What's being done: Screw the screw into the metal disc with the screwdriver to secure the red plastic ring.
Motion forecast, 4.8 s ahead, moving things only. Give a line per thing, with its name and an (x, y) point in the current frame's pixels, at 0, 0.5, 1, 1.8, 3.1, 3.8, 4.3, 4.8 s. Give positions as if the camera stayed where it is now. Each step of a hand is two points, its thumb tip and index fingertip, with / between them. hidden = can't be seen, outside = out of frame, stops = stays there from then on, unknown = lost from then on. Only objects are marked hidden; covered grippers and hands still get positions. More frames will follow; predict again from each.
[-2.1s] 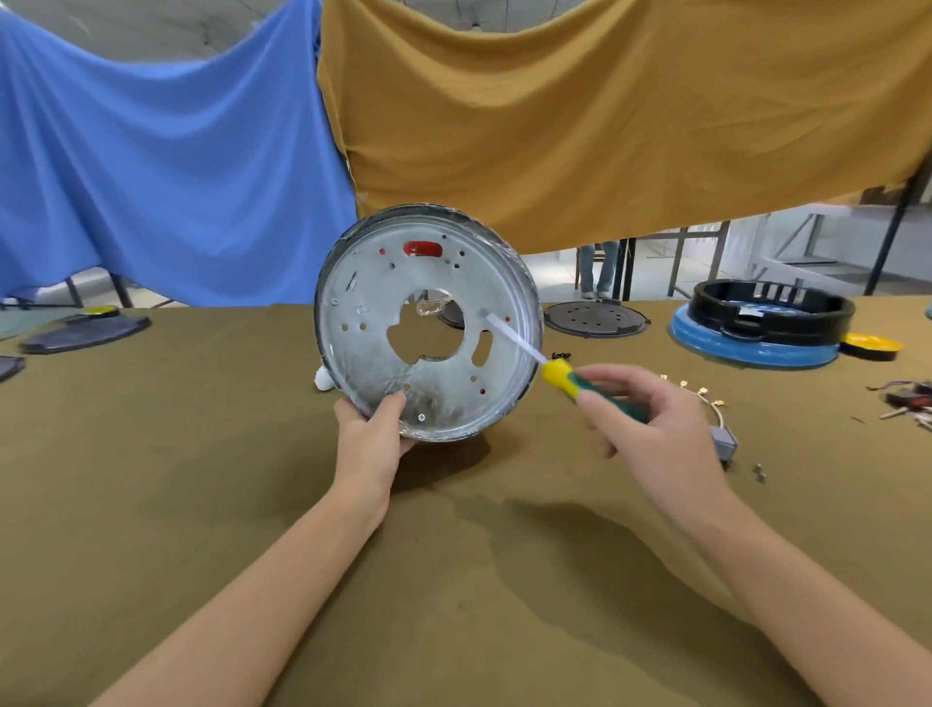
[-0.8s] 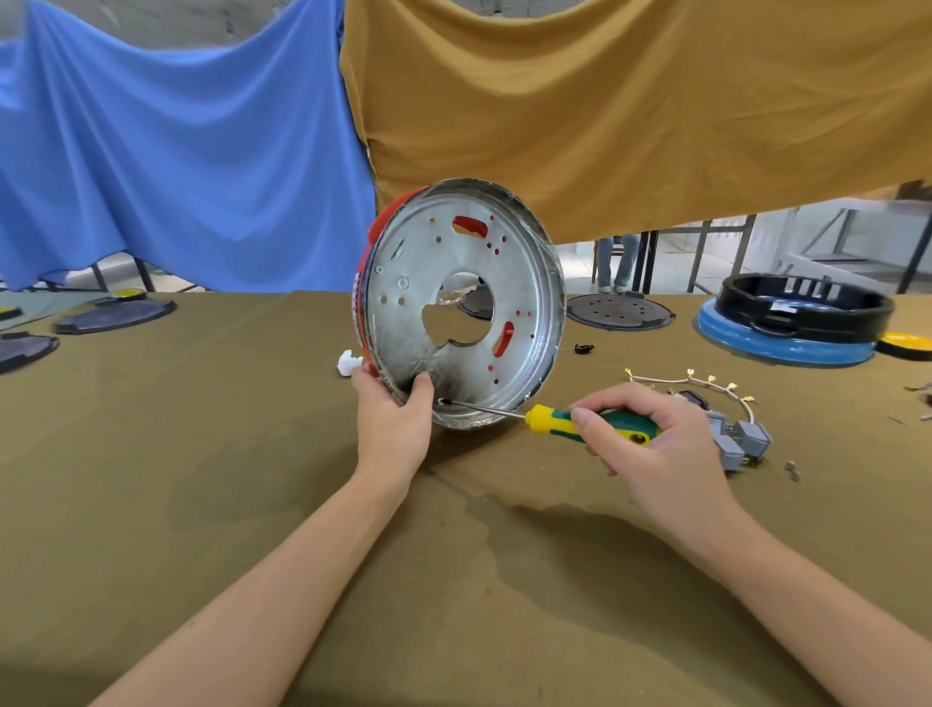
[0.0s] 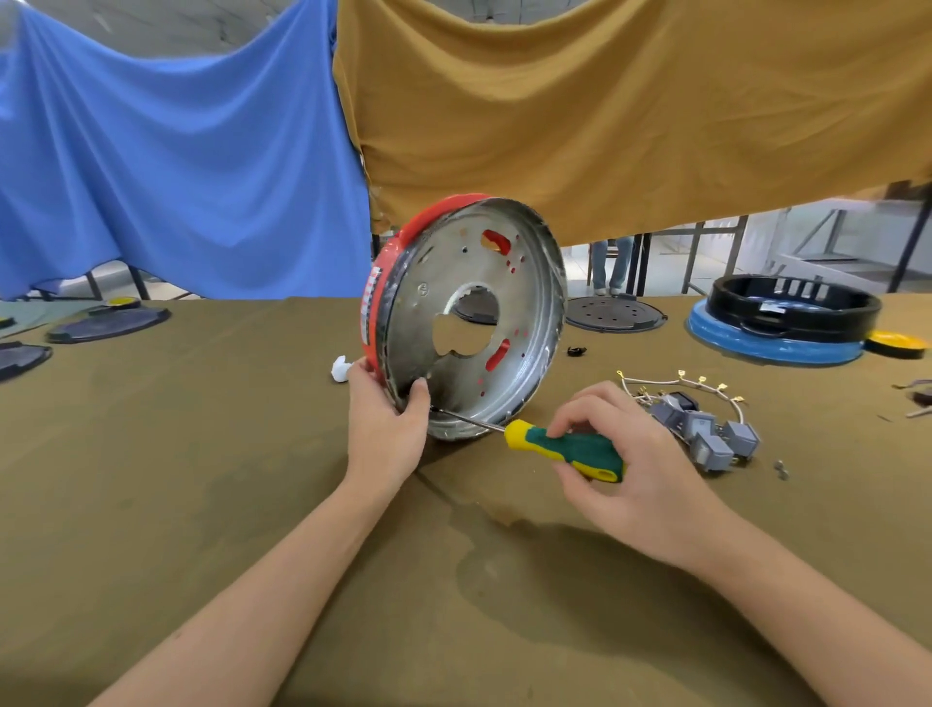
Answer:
metal disc with red plastic ring: (463, 315) (438, 306) (436, 305) (431, 303) (431, 298) (449, 303) (433, 298) (433, 302)
green and yellow screwdriver: (537, 440) (520, 441) (517, 437) (516, 431) (516, 432) (528, 436) (518, 435) (515, 438)
left hand: (418, 381)/(396, 364) (404, 375)/(374, 361) (401, 375)/(369, 360) (401, 372)/(365, 359) (404, 371)/(368, 360) (414, 375)/(380, 360) (402, 371)/(366, 358) (404, 373)/(369, 358)
right hand: (556, 466)/(548, 440) (551, 443)/(540, 451) (538, 470)/(538, 430) (544, 460)/(546, 435) (543, 448)/(551, 435) (553, 426)/(567, 443) (540, 452)/(544, 433) (534, 464)/(540, 440)

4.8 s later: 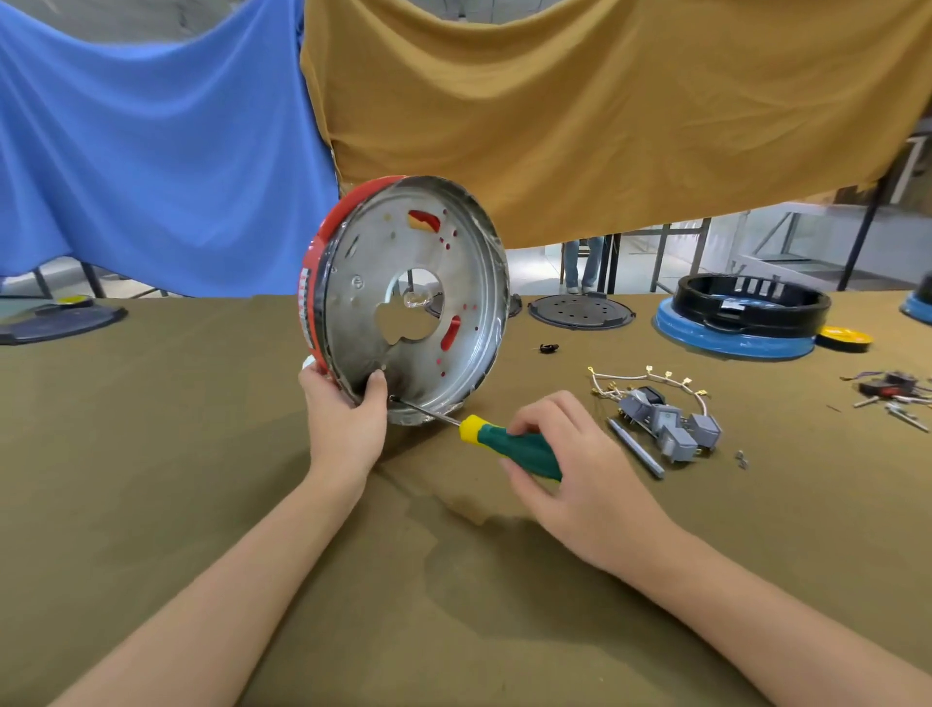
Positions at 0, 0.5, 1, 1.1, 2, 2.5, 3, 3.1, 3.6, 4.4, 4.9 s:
metal disc with red plastic ring: (405, 299) (412, 296) (439, 298) (423, 294) (415, 283) (425, 284) (426, 287) (425, 288) (415, 291) (491, 313) (508, 316)
green and yellow screwdriver: (488, 434) (489, 445) (508, 440) (500, 440) (490, 443) (503, 437) (505, 427) (499, 435) (591, 375) (616, 390) (633, 392)
left hand: (375, 371)/(339, 356) (381, 370)/(351, 356) (395, 370)/(369, 352) (389, 369)/(361, 349) (389, 368)/(352, 341) (388, 366)/(360, 348) (390, 375)/(358, 356) (394, 377)/(359, 355) (402, 399)/(372, 360) (448, 418)/(442, 376) (437, 403)/(432, 370)
right hand: (506, 460)/(512, 436) (498, 475)/(509, 446) (517, 439)/(524, 430) (512, 462)/(516, 434) (496, 460)/(504, 451) (519, 429)/(511, 427) (522, 419)/(520, 422) (510, 439)/(507, 436) (571, 380)/(568, 368) (545, 412)/(570, 381) (567, 411)/(587, 372)

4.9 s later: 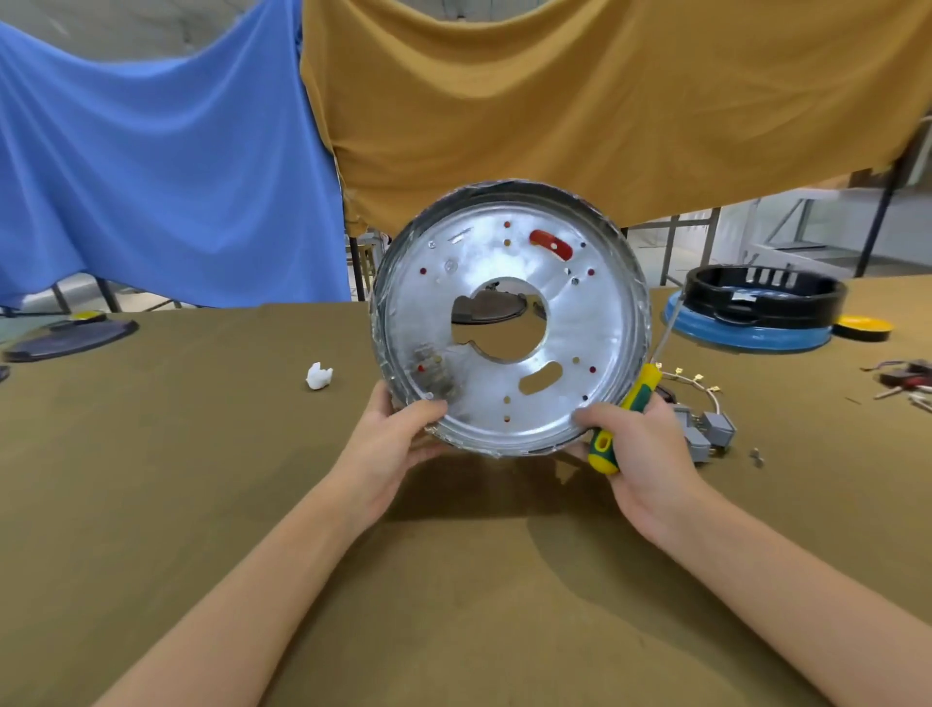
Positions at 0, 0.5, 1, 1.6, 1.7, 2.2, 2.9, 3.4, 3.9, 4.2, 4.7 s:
metal disc with red plastic ring: (510, 318) (503, 345) (507, 311) (503, 302) (499, 301) (509, 304) (512, 297) (407, 321) (447, 322) (459, 332) (489, 329)
green and yellow screwdriver: (641, 391) (643, 392) (644, 384) (647, 387) (644, 385) (651, 392) (660, 389) (606, 416) (624, 479) stops
left hand: (440, 408)/(435, 375) (417, 385)/(423, 373) (449, 415)/(442, 372) (445, 410)/(439, 366) (445, 411)/(442, 369) (457, 402)/(432, 351) (480, 413)/(451, 360) (392, 370)/(401, 370) (414, 375)/(405, 367) (420, 373)/(416, 369) (439, 394)/(432, 369)
right hand: (572, 413)/(593, 371) (579, 416)/(601, 385) (574, 402)/(603, 375) (569, 401)/(601, 369) (563, 406)/(595, 368) (580, 397)/(610, 372) (581, 393)/(610, 375) (573, 429)/(583, 438) (628, 414)/(622, 421) (717, 422)/(737, 420) (738, 448)/(755, 456)

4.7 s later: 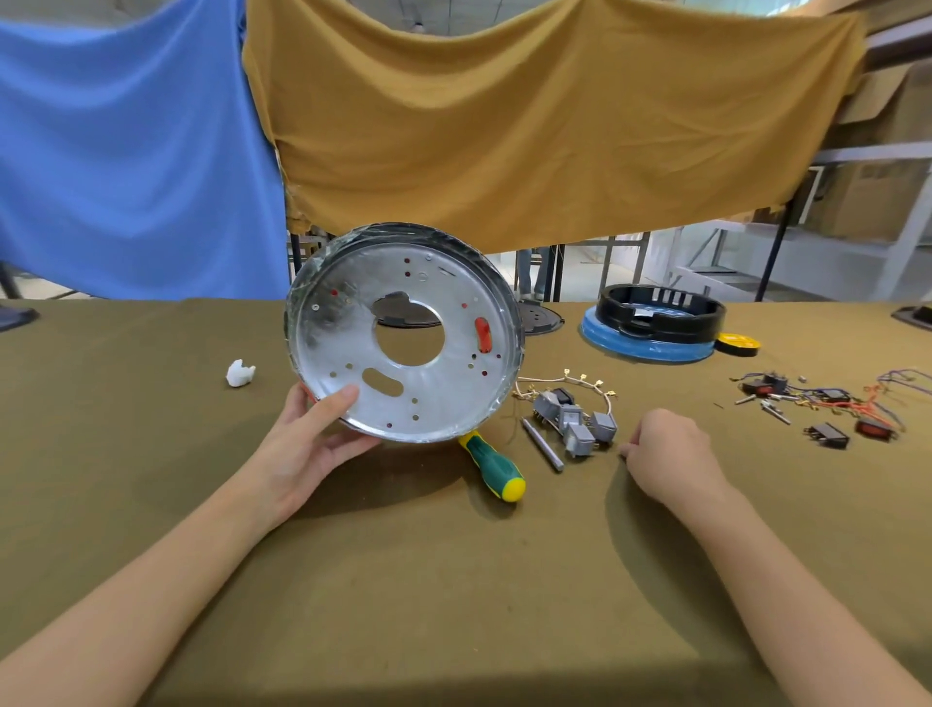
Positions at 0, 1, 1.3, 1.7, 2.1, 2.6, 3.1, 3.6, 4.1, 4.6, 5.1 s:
metal disc with red plastic ring: (405, 332) (419, 318) (432, 320) (405, 316) (400, 316) (399, 315) (394, 314) (382, 318) (389, 325) (391, 346) (395, 337)
small silver screw: hidden (404, 397) (397, 417) (412, 426) (402, 426) (402, 427) (402, 429) (397, 419) hidden hidden hidden
left hand: (352, 392)/(350, 368) (360, 405)/(360, 362) (374, 405)/(380, 367) (381, 415)/(388, 376) (383, 420)/(391, 373) (384, 419)/(393, 371) (388, 430)/(401, 377) (358, 400)/(386, 374) (344, 391)/(383, 368) (357, 396)/(385, 374) (372, 410)/(386, 377)
right hand: (620, 444)/(633, 451) (416, 401)/(405, 392) (408, 416)/(398, 413) (422, 421)/(408, 425) (412, 421)/(400, 423) (411, 423)/(398, 421) (407, 425)/(403, 423) (418, 409)/(398, 411) (410, 436)/(406, 426) (405, 439)/(403, 434) (408, 447)/(400, 426)

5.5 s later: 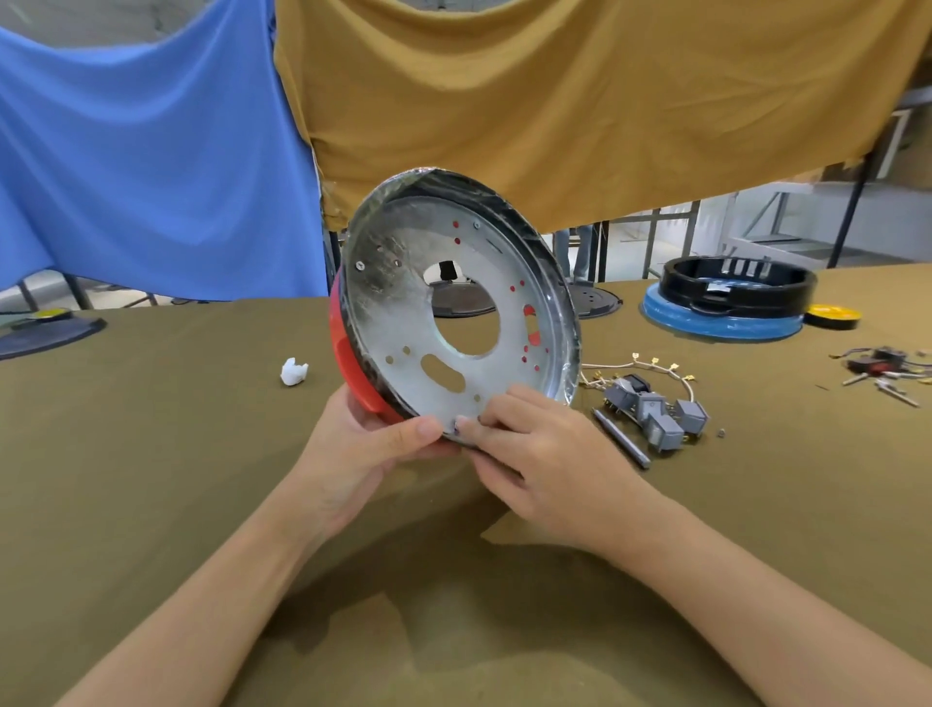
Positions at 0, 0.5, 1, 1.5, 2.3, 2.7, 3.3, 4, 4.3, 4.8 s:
metal disc with red plastic ring: (457, 305) (453, 299) (456, 303) (456, 295) (456, 293) (470, 292) (501, 296) (508, 302) (511, 299) (497, 296)
small silver screw: hidden hidden hidden hidden (447, 410) (455, 406) (464, 425) (472, 431) (471, 427) (469, 418)
left hand: (441, 417)/(449, 371) (435, 408)/(445, 362) (440, 408)/(451, 361) (425, 389)/(442, 343) (413, 396)/(425, 337) (418, 389)/(424, 350) (441, 409)/(432, 359) (463, 431)/(445, 365) (464, 430)/(444, 365) (454, 419)/(435, 364)
right hand: (473, 443)/(468, 430) (476, 445)/(466, 424) (470, 438)/(462, 431) (473, 432)/(458, 411) (486, 421)/(475, 416) (495, 419)/(478, 409) (462, 420)/(468, 426) (474, 422)/(478, 431) (473, 419)/(476, 430) (477, 412)/(477, 416)

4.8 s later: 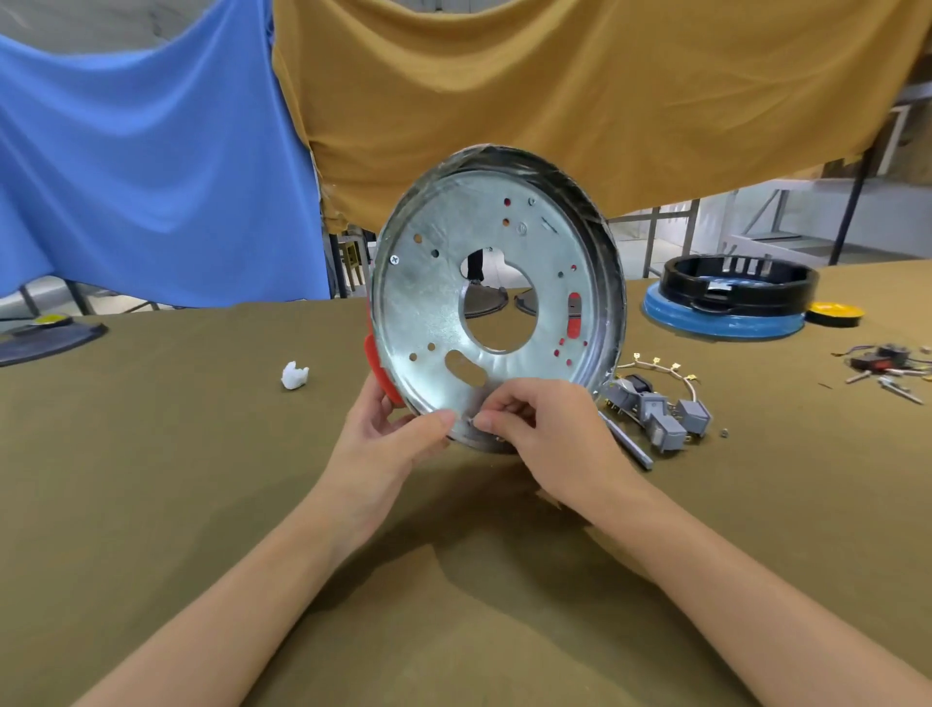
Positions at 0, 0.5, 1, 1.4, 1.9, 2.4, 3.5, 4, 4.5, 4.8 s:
metal disc with red plastic ring: (497, 297) (498, 298) (395, 300) (376, 286) (379, 279) (385, 277) (406, 309) stops
green and yellow screwdriver: hidden hidden (556, 434) (527, 364) (520, 400) (521, 401) (492, 410) (477, 408) (487, 397) (480, 407)
small silver screw: (470, 420) (470, 425) (417, 389) (402, 383) (398, 381) (397, 382) (392, 400) stops
left hand: (455, 421)/(436, 366) (460, 426)/(440, 362) (391, 383)/(374, 347) (388, 384)/(362, 348) (388, 387)/(360, 350) (384, 384)/(360, 344) (388, 389)/(348, 356) (366, 381)/(349, 362) stops
right hand: (479, 414)/(478, 418) (473, 420)/(480, 422) (531, 458)/(575, 438) (536, 378)/(529, 356) (526, 391)/(521, 388) (528, 393)/(521, 389) (507, 402)/(513, 396) (493, 412)/(500, 394) (515, 412)/(512, 383) (501, 387)/(526, 413)

